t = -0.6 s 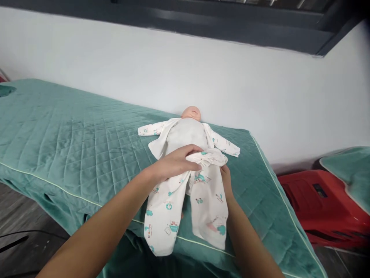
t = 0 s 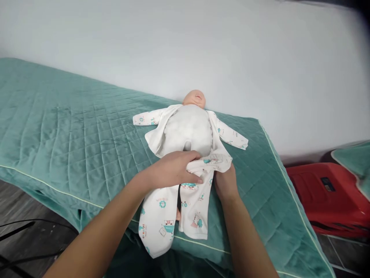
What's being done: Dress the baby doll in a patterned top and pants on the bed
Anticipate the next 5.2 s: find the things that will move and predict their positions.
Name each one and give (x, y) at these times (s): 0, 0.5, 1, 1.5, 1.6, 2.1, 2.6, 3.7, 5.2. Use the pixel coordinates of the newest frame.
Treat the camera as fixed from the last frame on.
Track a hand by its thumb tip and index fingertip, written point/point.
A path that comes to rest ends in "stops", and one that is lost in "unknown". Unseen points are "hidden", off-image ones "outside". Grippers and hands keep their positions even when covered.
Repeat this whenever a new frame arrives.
white patterned baby pants: (182, 197) (182, 195) (180, 195) (182, 187) (181, 186) (168, 183) (170, 179) (174, 180) (184, 208)
left hand: (204, 178)/(204, 164) (196, 161)/(201, 160) (193, 161)/(199, 158) (195, 151)/(202, 149) (193, 155)/(196, 149) (173, 149)/(170, 147) (178, 154)/(179, 142) (176, 163)/(179, 152) (174, 211)/(179, 201)
right hand: (210, 158)/(209, 152) (203, 178)/(201, 157) (203, 167)/(203, 156) (212, 161)/(213, 150) (211, 163)/(214, 150) (177, 160)/(182, 150) (188, 139)/(193, 142) unknown

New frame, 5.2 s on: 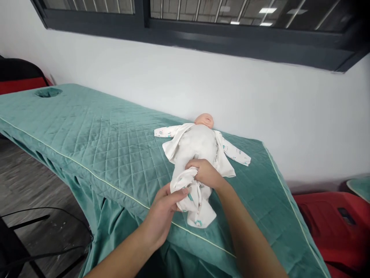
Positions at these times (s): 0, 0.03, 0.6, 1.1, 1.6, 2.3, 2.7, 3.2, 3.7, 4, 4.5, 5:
white patterned baby pants: (193, 197) (193, 198) (191, 208) (187, 204) (186, 202) (183, 197) (185, 188) (184, 181) (185, 179) (183, 180) (188, 179) (188, 177)
left hand: (188, 188)/(191, 186) (187, 189)/(190, 186) (172, 212)/(175, 207) (169, 202)/(168, 208) (170, 184)/(171, 190) (170, 166)/(173, 169) (177, 155)/(179, 154) (178, 149)/(178, 147) (177, 149)/(176, 149) (177, 150)/(176, 148) (181, 147)/(181, 144) (179, 145)/(179, 144)
right hand: (191, 173)/(186, 174) (190, 174)/(186, 174) (187, 184)/(186, 180) (184, 182)/(185, 182) (189, 181)/(188, 179) (185, 179)/(186, 177) (185, 173)/(188, 173) (188, 164)/(190, 167) (190, 159)/(192, 164) (185, 172)/(184, 165) (190, 164)/(188, 161) (195, 159)/(194, 158)

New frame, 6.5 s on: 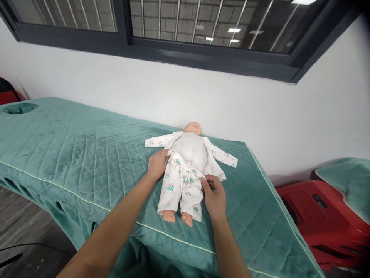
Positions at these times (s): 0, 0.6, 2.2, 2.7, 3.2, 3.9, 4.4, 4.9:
left hand: (167, 155)/(168, 153) (167, 155)/(168, 154) (150, 152)/(150, 149) (158, 156)/(158, 153) (166, 166)/(168, 166) (168, 170)/(171, 173) stops
right hand: (203, 178)/(203, 180) (208, 152)/(208, 155) (206, 160)/(204, 165) (204, 164)/(202, 162) (202, 164)/(202, 163) (204, 166)/(202, 163) (204, 170)/(202, 166) (202, 172)/(201, 166)

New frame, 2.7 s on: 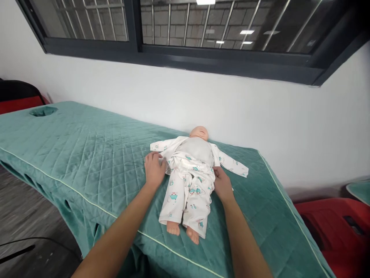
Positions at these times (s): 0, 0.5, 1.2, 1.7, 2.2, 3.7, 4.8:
left hand: (162, 161)/(163, 158) (170, 172)/(172, 173) (172, 177)/(174, 180) (174, 178)/(176, 181) (172, 175)/(174, 181) (183, 162)/(181, 164) (178, 153)/(178, 155)
right hand: (210, 172)/(208, 170) (208, 172)/(208, 170) (210, 175)/(208, 171) (209, 179)/(208, 174) (208, 181)/(206, 174) (202, 164)/(206, 170) (209, 170)/(211, 171)

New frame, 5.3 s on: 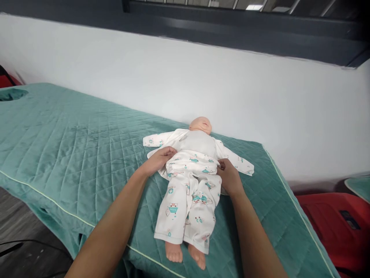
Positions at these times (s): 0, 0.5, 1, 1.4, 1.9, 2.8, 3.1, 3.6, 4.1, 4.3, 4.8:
left hand: (177, 154)/(177, 156) (173, 167)/(178, 157) (173, 157)/(173, 154) (172, 158)/(174, 158) (181, 162)/(184, 159) (179, 161)/(180, 164) (180, 163)/(178, 165) (177, 163)/(176, 164) (182, 161)/(182, 159) (184, 160)/(186, 158) (186, 161)/(187, 156)
right hand: (214, 166)/(215, 164) (212, 169)/(212, 164) (212, 168)/(212, 164) (211, 170)/(211, 168) (211, 168)/(205, 158) stops

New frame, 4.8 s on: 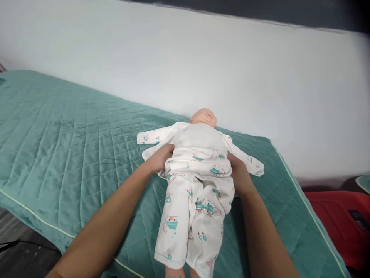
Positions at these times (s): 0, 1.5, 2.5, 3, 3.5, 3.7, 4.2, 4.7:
white patterned baby pants: (195, 201) (192, 197) (193, 196) (193, 196) (194, 194) stops
left hand: (187, 162)/(188, 156) (191, 141)/(184, 143) (175, 152)/(179, 147) (173, 144)/(175, 143) (176, 149)/(181, 148) (178, 149)/(183, 146) (178, 148)/(182, 148) (186, 149)/(191, 145)
right hand: (212, 168)/(211, 155) (214, 150)/(220, 157) (221, 158)/(220, 157) (220, 156)/(217, 157) unknown

